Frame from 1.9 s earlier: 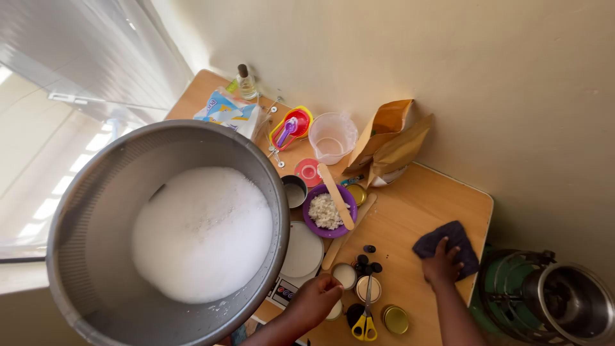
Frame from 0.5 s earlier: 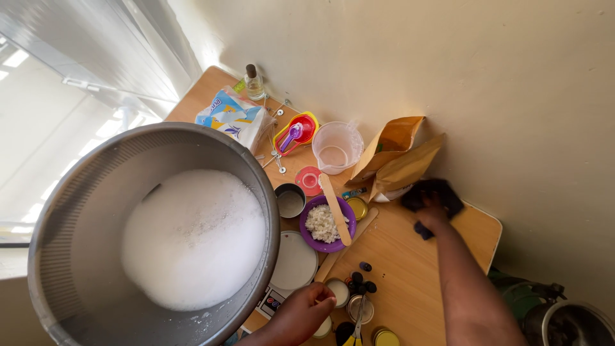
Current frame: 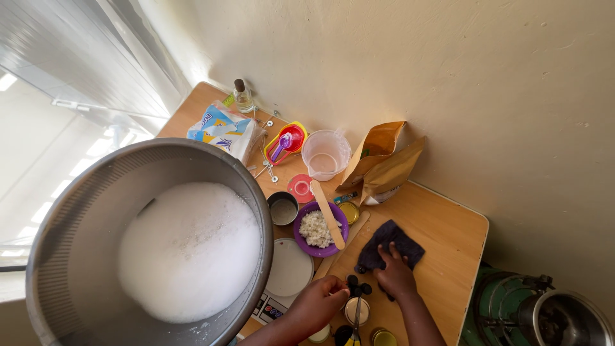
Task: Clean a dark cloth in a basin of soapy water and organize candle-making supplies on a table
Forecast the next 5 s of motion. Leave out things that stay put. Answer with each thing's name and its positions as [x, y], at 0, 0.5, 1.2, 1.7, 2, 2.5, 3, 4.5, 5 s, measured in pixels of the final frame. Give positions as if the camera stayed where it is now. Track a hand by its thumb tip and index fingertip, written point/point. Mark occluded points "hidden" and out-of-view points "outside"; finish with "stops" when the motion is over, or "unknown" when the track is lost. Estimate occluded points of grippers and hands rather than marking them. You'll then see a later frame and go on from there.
dark cloth: [390, 250] [402, 281] stops
closed brown paper pouch: [395, 171] [397, 166] [447, 205] [492, 223] [492, 223] [502, 244] stops
open brown paper pouch: [375, 150] [375, 150] [375, 150] [375, 150] [375, 150] [375, 150] [375, 150] [475, 212] [475, 212]
left hand: [346, 290]/[346, 297] [346, 303]/[347, 309] [344, 305]/[343, 310] [349, 301]/[348, 308] [349, 297]/[349, 304] [348, 298]/[347, 306] [343, 295]/[342, 303] [341, 300]/[340, 306] [330, 297]/[330, 304]
right hand: [376, 270]/[380, 245] [360, 178]/[391, 161] [480, 213]/[477, 215] [522, 246]/[522, 242] [519, 239]/[523, 243] [502, 225]/[527, 221] [346, 157]/[397, 138] [364, 247]/[361, 248] [340, 253]/[351, 249]

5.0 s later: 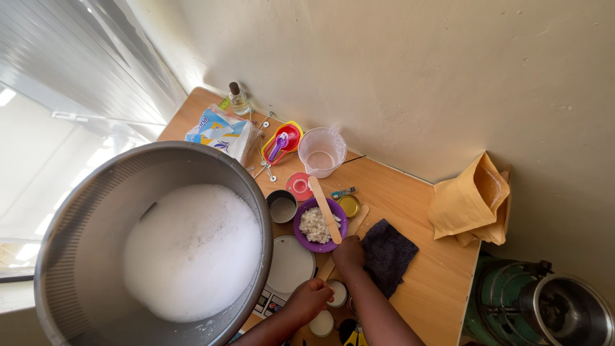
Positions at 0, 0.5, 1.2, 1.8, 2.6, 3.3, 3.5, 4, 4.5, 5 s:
pair of wooden sticks: [346, 236] [346, 244] [367, 238] [352, 273] [341, 249] [335, 265] [322, 263] [343, 255] [345, 272] [331, 255]
left hand: [331, 289]/[332, 296] [333, 293]/[331, 299] [334, 288]/[335, 291] [358, 293]/[355, 294] [330, 281]/[324, 273] [333, 277]/[337, 279] [322, 275]/[326, 280] [334, 272]/[340, 289] [332, 292]/[332, 312] [328, 276]/[335, 288]
right hand: [340, 248]/[351, 244] [344, 244]/[354, 244] [363, 236]/[362, 240] [353, 253]/[352, 246] [346, 239]/[338, 232] [370, 207]/[362, 224] [356, 219]/[357, 218] [353, 239]/[348, 240] [383, 209]/[382, 206] [375, 243]/[354, 242]

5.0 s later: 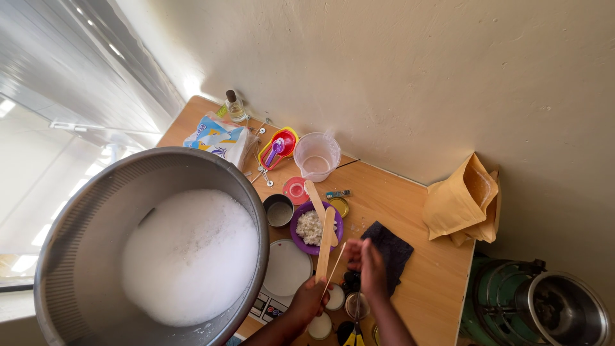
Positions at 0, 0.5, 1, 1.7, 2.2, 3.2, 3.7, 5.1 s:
pair of wooden sticks: [326, 255] [352, 257] [345, 264] [325, 311] stops
purple bowl of wax flakes: [315, 227] [315, 227] [315, 227] [315, 227] [315, 227] [320, 229] [347, 231] [426, 289]
wax-tipped wooden stick: [319, 209] [319, 209] [319, 209] [319, 209] [319, 209] [324, 214] [355, 218] [441, 268]
left hand: [324, 276]/[330, 288] [341, 273]/[348, 279] [340, 293]/[342, 296] [326, 328]/[315, 321] [320, 327]/[317, 320] [306, 248]/[296, 236] [324, 248]/[319, 232] [350, 263]/[351, 256]
right hand: [369, 242]/[349, 242] [361, 247]/[362, 244] [347, 258]/[342, 253] [328, 303]/[330, 302] [326, 308]/[336, 309] [345, 229]/[344, 221] [371, 238]/[373, 228] [441, 269]/[450, 262]

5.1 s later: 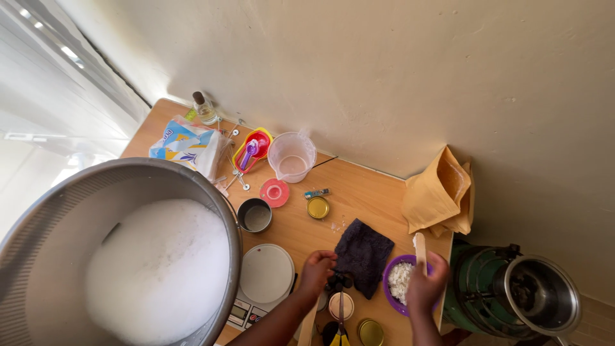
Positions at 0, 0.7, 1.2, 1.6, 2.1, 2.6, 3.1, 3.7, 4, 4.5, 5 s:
dark cloth: [363, 255] [363, 255] [363, 255] [363, 255] [363, 255] [363, 255] [363, 255] [358, 244] [362, 247] [339, 214] [315, 210]
gold jar lid: [318, 207] [312, 211] [323, 213] [315, 244] [311, 250] [311, 246] [302, 242] [304, 248] [307, 245] [318, 225] [320, 219]
gold jar lid: hidden hidden hidden [318, 248] [314, 257] [318, 258] [315, 241] [306, 228] stops
left hand: [332, 263]/[333, 255] [279, 282]/[284, 275] [290, 275]/[295, 271] [302, 243]/[318, 245] [303, 246]/[316, 244] [306, 244]/[316, 241] [309, 251]/[294, 237] [312, 252]/[297, 242] [296, 241]/[301, 239] [314, 224]/[311, 226] [321, 227]/[321, 225]
right hand: [421, 262]/[429, 254] [308, 223]/[317, 206] [322, 225]/[328, 205] [316, 263]/[324, 229] [307, 269]/[319, 235] [308, 267]/[322, 230] [309, 255]/[317, 233] [360, 245]/[359, 249] [342, 247]/[357, 243] [352, 227]/[354, 226] [343, 204]/[341, 205]

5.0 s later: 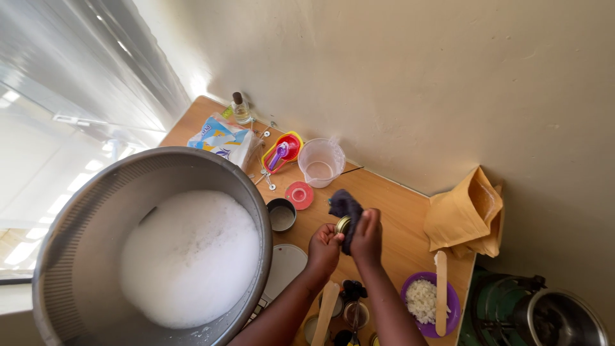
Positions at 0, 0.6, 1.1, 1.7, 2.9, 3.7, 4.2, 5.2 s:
dark cloth: [347, 213] [357, 237] [348, 235] [340, 238] [344, 248] [354, 296] [364, 274] [344, 287]
gold jar lid: [343, 225] [337, 218] [341, 227] [334, 230] [336, 236] [344, 238] [339, 224] [337, 248]
left hand: [343, 233]/[342, 231] [340, 232]/[333, 232] [333, 220]/[340, 237] [335, 234]/[338, 229] [342, 242]/[336, 248] [349, 248]/[351, 242] [323, 218]/[332, 216] [312, 224]/[342, 229]
right hand: [369, 212]/[366, 214] [392, 225]/[374, 213] [359, 231]/[358, 215] [345, 231]/[343, 211] [348, 252]/[345, 229] [343, 256]/[334, 254] [373, 253]/[378, 231] [347, 267]/[350, 246]

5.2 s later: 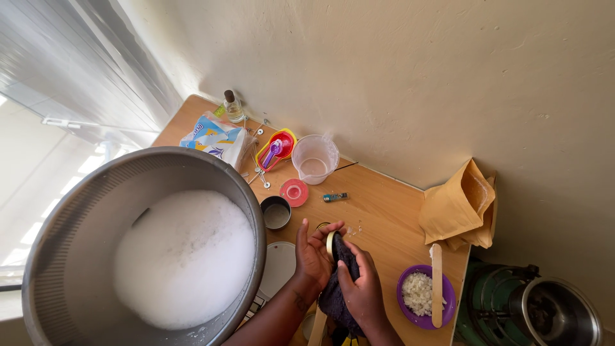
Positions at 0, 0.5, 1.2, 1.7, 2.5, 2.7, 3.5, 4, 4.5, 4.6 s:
dark cloth: [338, 284] [382, 286] [366, 284] [376, 242] [376, 244] [376, 246] [390, 235] [369, 222] [387, 233] [387, 233]
gold jar lid: [332, 244] [325, 239] [329, 248] [334, 242] [337, 241] [341, 243] [345, 237] [346, 251] stops
left hand: [306, 221]/[336, 226] [310, 219]/[340, 216] [320, 224]/[339, 230] [324, 230]/[331, 230] [328, 240]/[324, 241] [338, 247]/[336, 241] [338, 239]/[335, 235] [347, 259]/[351, 257] [331, 251]/[334, 247] [329, 250]/[331, 245]
right hand: [342, 263]/[344, 242] [387, 252]/[377, 239] [361, 264]/[347, 248] [375, 236]/[366, 231] [373, 254]/[385, 241] [380, 250]/[382, 239] [387, 241]/[397, 236] [355, 241]/[376, 233] [385, 240]/[380, 233] [374, 245]/[360, 248]

